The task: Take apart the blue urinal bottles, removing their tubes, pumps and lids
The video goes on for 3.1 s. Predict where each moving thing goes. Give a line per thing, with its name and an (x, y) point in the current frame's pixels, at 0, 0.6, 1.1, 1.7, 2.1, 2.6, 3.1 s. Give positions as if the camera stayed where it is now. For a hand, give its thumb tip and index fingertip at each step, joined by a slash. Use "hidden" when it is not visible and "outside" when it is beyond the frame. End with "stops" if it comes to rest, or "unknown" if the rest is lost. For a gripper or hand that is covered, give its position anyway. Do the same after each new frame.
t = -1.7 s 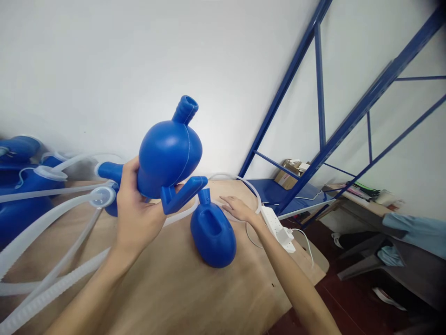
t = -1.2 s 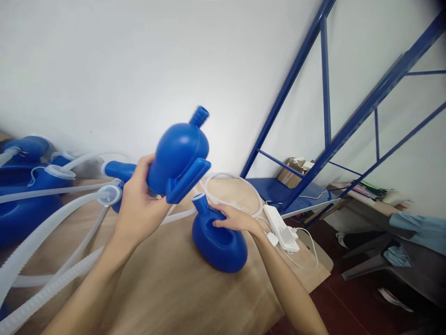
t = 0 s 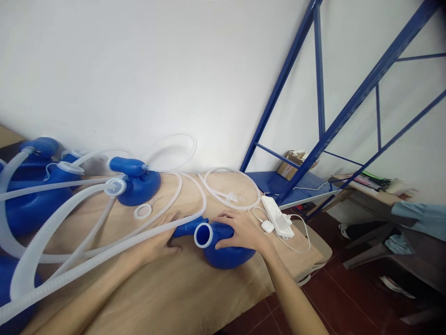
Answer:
blue urinal funnel with handle: (188, 228) (193, 218) stops
blue urinal bottle: (227, 245) (228, 248) (222, 246) (217, 242) (217, 247) stops
white plastic ring: (203, 234) (206, 240) (201, 236) (198, 231) (192, 228) (189, 221) (190, 223)
left hand: (178, 246)/(186, 217) (207, 249)/(199, 259) (205, 247)/(193, 257) (203, 237)/(196, 252) (196, 233)/(193, 237) (196, 227)/(190, 232) (196, 230)/(189, 235)
right hand: (213, 250)/(209, 222) (210, 256)/(209, 225) (209, 255)/(204, 226) (207, 255)/(204, 225) (199, 248)/(205, 223) stops

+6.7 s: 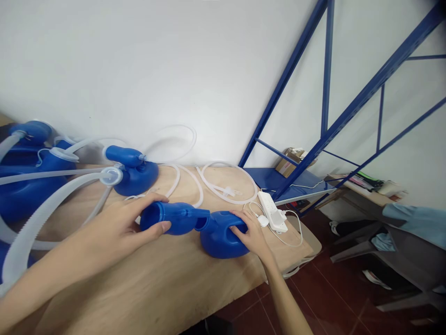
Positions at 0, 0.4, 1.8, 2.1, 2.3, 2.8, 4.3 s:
blue urinal funnel with handle: (171, 218) (188, 213) (238, 163) (228, 160) stops
blue urinal bottle: (224, 235) (222, 236) (237, 182) (230, 180) stops
blue urinal funnel with handle: (124, 155) (124, 155) (124, 155) (124, 155) (124, 155) (119, 153) (137, 145)
translucent corrugated tube with white lid: (59, 196) (59, 196) (59, 196) (59, 196) (59, 196) (59, 196) (74, 177)
left hand: (169, 220)/(168, 204) (177, 222)/(190, 198) unknown
right hand: (230, 223)/(228, 212) (232, 225)/(230, 210) (241, 172)/(244, 169) (223, 159)/(235, 145) (161, 167)/(165, 148) (119, 162)/(134, 149) (131, 142)/(140, 142)

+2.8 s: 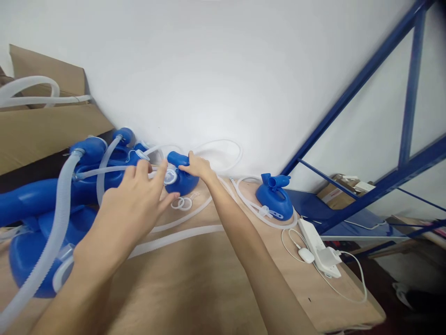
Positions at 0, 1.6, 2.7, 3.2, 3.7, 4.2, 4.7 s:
blue urinal funnel with handle: (178, 159) (189, 153) (231, 204) (226, 195) (222, 190) (230, 182) (229, 183)
blue urinal bottle: (184, 182) (183, 177) (213, 177) stops
white plastic ring: hidden hidden (217, 192) (215, 185) (211, 182) (221, 172) (220, 171)
translucent corrugated tube with white lid: (155, 174) (158, 176) (140, 187) stops
left hand: (178, 187)/(172, 162) (150, 188)/(161, 186) (223, 191)/(218, 178) (214, 175)/(213, 180) (197, 182)/(194, 167) (221, 190)/(211, 177) (213, 185)/(217, 187)
right hand: (178, 166)/(188, 156) (185, 150)/(191, 151) (227, 212)/(220, 183) (223, 205)/(219, 180) (217, 202)/(220, 176) (224, 191)/(230, 170) (222, 191)/(229, 171)

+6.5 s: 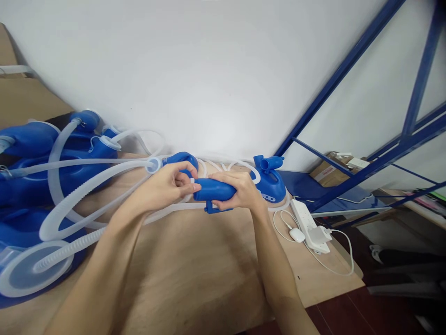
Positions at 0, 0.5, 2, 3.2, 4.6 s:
blue urinal funnel with handle: (213, 190) (219, 181) (192, 166) (223, 183) hidden
white plastic ring: (192, 184) (165, 191) (162, 192) (162, 192) hidden
translucent corrugated tube with white lid: (91, 183) (91, 183) (82, 176) (90, 181) (70, 195)
left hand: (197, 185)/(190, 179) (167, 186)/(166, 183) (190, 155)/(179, 155) (208, 170)/(206, 191) unknown
right hand: (216, 197)/(212, 176) (215, 193)/(215, 166) (222, 167)/(221, 171) (308, 150)/(276, 173) (286, 151)/(275, 165)

